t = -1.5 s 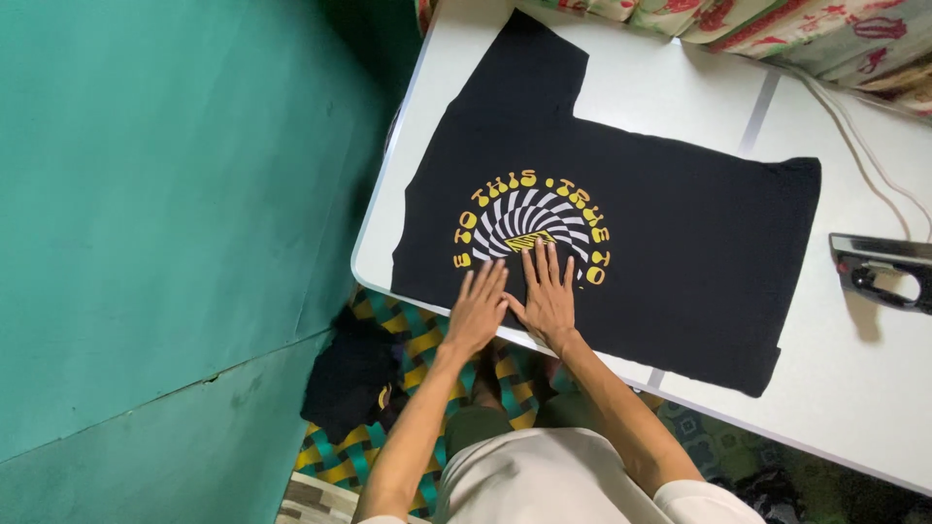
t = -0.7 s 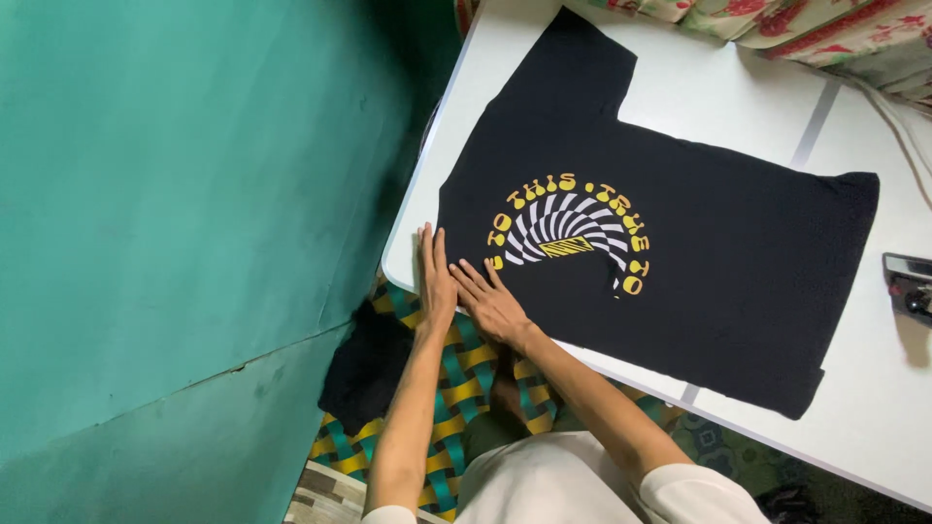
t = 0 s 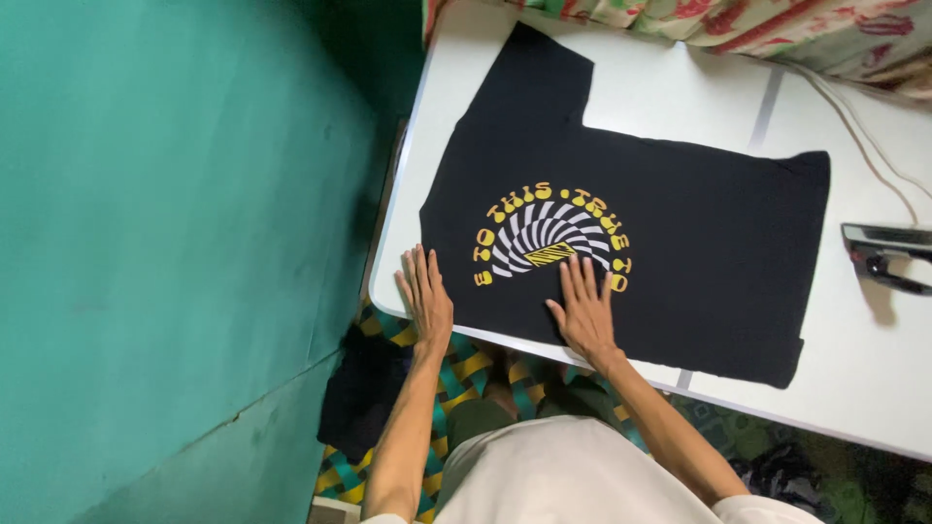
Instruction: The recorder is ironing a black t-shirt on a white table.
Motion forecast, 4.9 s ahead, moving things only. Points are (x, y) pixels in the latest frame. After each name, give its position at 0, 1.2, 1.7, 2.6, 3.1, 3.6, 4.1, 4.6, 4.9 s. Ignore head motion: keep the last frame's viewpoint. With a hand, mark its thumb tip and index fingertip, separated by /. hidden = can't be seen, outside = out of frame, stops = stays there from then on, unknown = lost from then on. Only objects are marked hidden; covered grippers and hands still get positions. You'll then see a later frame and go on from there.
corded clothes iron: (891, 256) (891, 256) (891, 256) (891, 256) (893, 267) (855, 284) (499, 308) (465, 322) (532, 312)
left hand: (435, 274)/(432, 249) (524, 315)/(519, 272) (471, 300)/(463, 265) (467, 247)/(447, 219) (583, 255)/(584, 230) (469, 279)/(466, 271) (418, 315)/(416, 310) (416, 319)/(409, 319) (412, 317)/(404, 316)
right hand: (546, 301)/(560, 263) (550, 291)/(582, 255) (633, 306)/(664, 279) (836, 318)/(880, 316) (876, 266)/(892, 277) (827, 295)/(844, 308) (491, 329)/(515, 318) (466, 344)/(483, 330) (530, 325)/(549, 323)

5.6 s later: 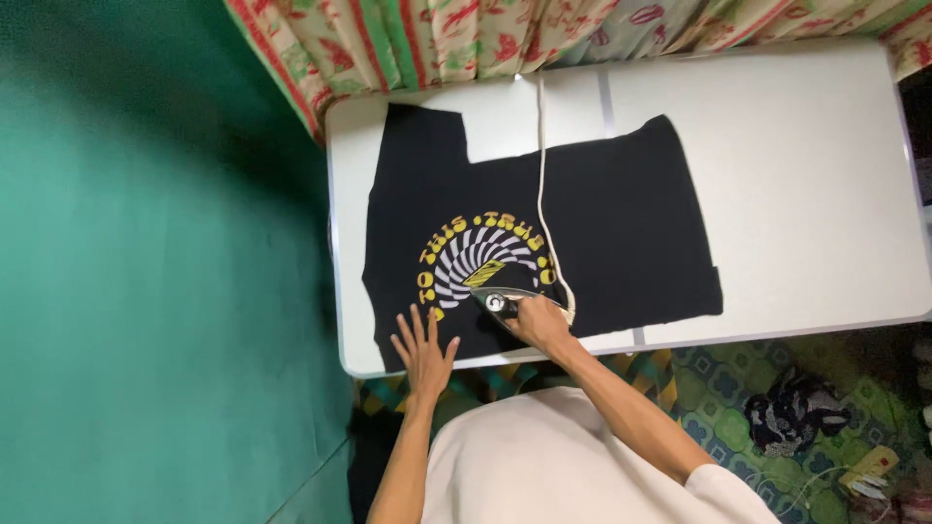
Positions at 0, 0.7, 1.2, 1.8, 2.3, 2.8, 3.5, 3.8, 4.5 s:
black printed t-shirt: (532, 245) (532, 245) (532, 245) (532, 245) (541, 250) (527, 200) stops
corded clothes iron: (515, 309) (721, 161) (766, 126) (752, 156) (773, 149) (773, 149) (773, 149) (763, 155) (653, 195)
left hand: (456, 338)/(431, 309) (512, 275)/(485, 250) (525, 260)/(489, 239) (487, 256)/(458, 239) (455, 202)/(430, 184) (446, 147)/(419, 123) (607, 258)/(595, 222) (614, 267)/(595, 226) (439, 297)/(431, 291)
right hand: (508, 322)/(524, 320) (705, 175)/(722, 180) (758, 136)/(774, 140) (736, 157)/(758, 162) (642, 153)/(653, 132) (641, 90)/(657, 65) (735, 196)/(795, 190) (754, 156)/(765, 171) (654, 219)/(676, 235)

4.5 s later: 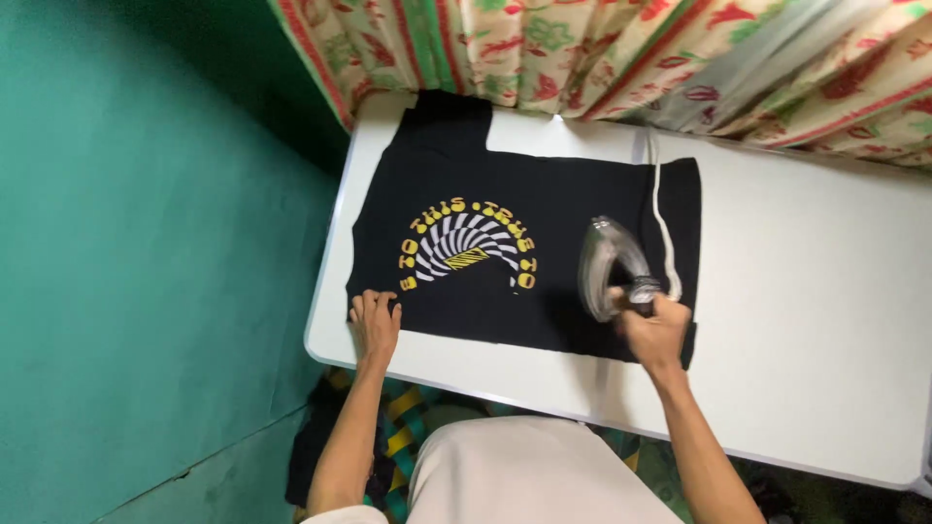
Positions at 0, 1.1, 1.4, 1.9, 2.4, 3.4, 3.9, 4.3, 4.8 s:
corded clothes iron: (616, 272) (420, 313) (483, 304) (489, 297) (382, 321) (468, 300) (416, 312) (376, 327) (490, 298)
left hand: (400, 307)/(395, 299) (345, 328)/(333, 322) (339, 327)/(328, 321) (336, 326)/(329, 310) (338, 325)/(335, 309) (338, 321)/(340, 300) (339, 322)/(340, 299) (335, 324)/(337, 301) (330, 320)/(332, 298)
right hand: (614, 296)/(629, 318) (422, 331)/(435, 326) (474, 302)/(489, 306) (484, 291)/(501, 298) (380, 342)/(394, 331) (458, 300)/(475, 302) (419, 320)/(432, 316) (369, 350)/(388, 332) (482, 297)/(502, 299)

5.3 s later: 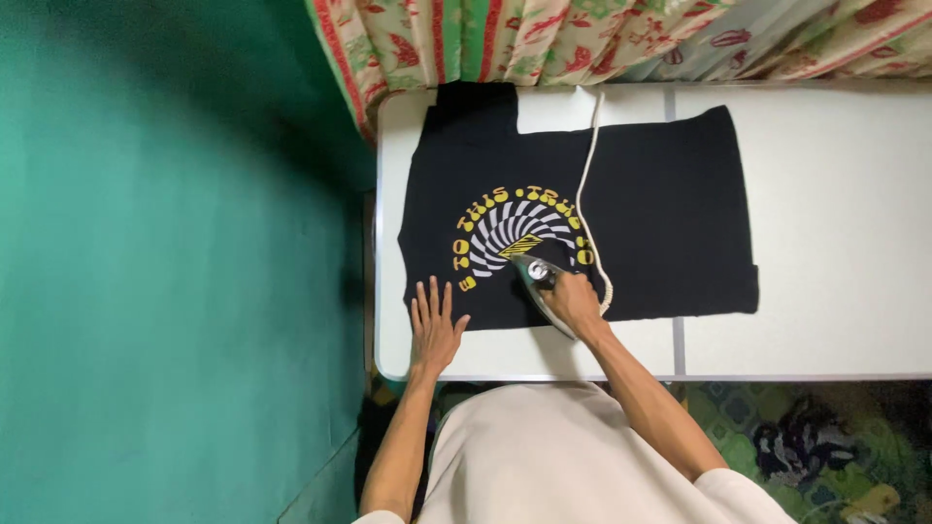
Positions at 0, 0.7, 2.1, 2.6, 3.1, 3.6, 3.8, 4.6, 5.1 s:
corded clothes iron: (548, 290) (666, 274) (739, 281) (757, 278) (772, 269) (516, 322) (483, 326) (569, 290) (528, 307)
left hand: (468, 317)/(448, 284) (483, 312)/(461, 280) (605, 306)/(562, 271) (602, 302)/(558, 267) (554, 299)/(543, 278) (429, 336)/(427, 333) stops
right hand: (540, 293)/(552, 291) (655, 267)/(662, 275) (726, 279)/(737, 281) (749, 276)/(759, 288) (760, 273)/(775, 280) (516, 345)/(529, 330) (475, 348)/(494, 332) (560, 297)/(577, 295) (521, 316)/(534, 307)

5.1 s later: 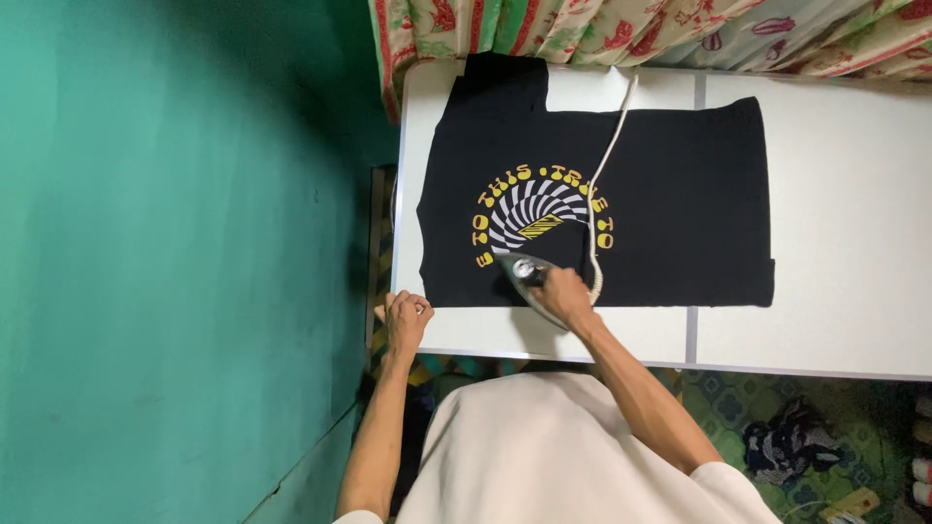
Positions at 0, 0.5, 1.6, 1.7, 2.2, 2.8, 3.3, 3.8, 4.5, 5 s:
corded clothes iron: (537, 287) (566, 275) (473, 300) (480, 296) (580, 272) (578, 262) (469, 298) (587, 260) (656, 256) (707, 259)
left hand: (431, 309)/(427, 307) (429, 307)/(427, 307) (422, 306)/(421, 307) (424, 306)/(422, 307) (423, 305)/(423, 305) (425, 305)/(424, 307) (424, 306)/(421, 308) (423, 303)/(422, 304) (512, 281)/(475, 247) (557, 276)/(520, 243)
right hand: (530, 295)/(543, 288) (555, 274)/(571, 274) (469, 326)/(483, 309) (477, 323)/(488, 307) (567, 276)/(583, 278) (568, 264)/(583, 265) (464, 325)/(479, 305) (572, 258)/(592, 262) (652, 252)/(664, 257) (694, 258)/(711, 264)

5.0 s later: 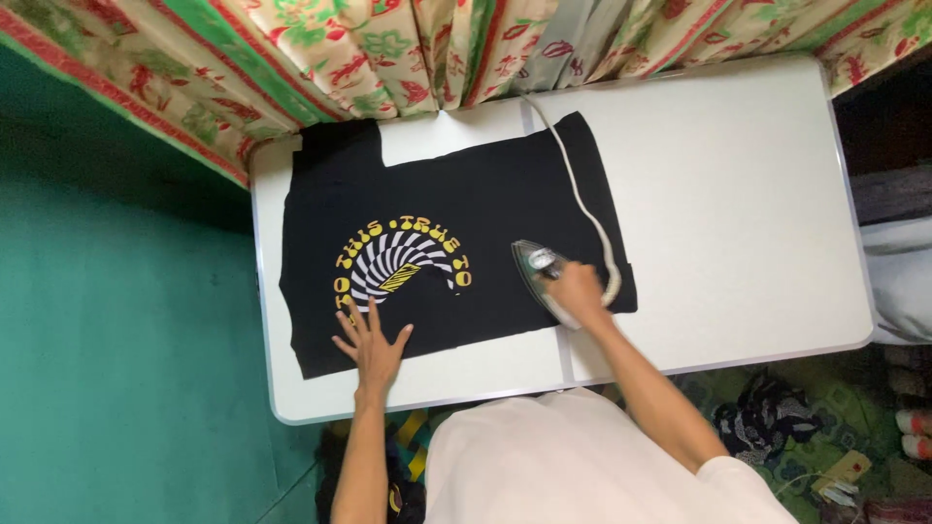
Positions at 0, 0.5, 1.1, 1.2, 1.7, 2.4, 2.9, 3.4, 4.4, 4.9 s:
corded clothes iron: (550, 282) (623, 269) (632, 270) (645, 267) (418, 338) (360, 358) (429, 335) (377, 349) (432, 312) (360, 355)
left hand: (413, 326)/(373, 300) (403, 323)/(364, 302) (460, 331)/(436, 302) (450, 330)/(428, 303) (314, 376)/(309, 372) (312, 379)/(303, 376) (302, 368)/(284, 353) (317, 363)/(280, 343) stops
right hand: (536, 284)/(558, 286) (610, 263)/(626, 272) (619, 263)/(635, 271) (632, 258)/(649, 266) (413, 346)/(422, 333) (361, 386)/(374, 365) (419, 345)/(436, 339) (373, 369)/(387, 357) (421, 318)/(441, 312) (361, 379)/(374, 362)

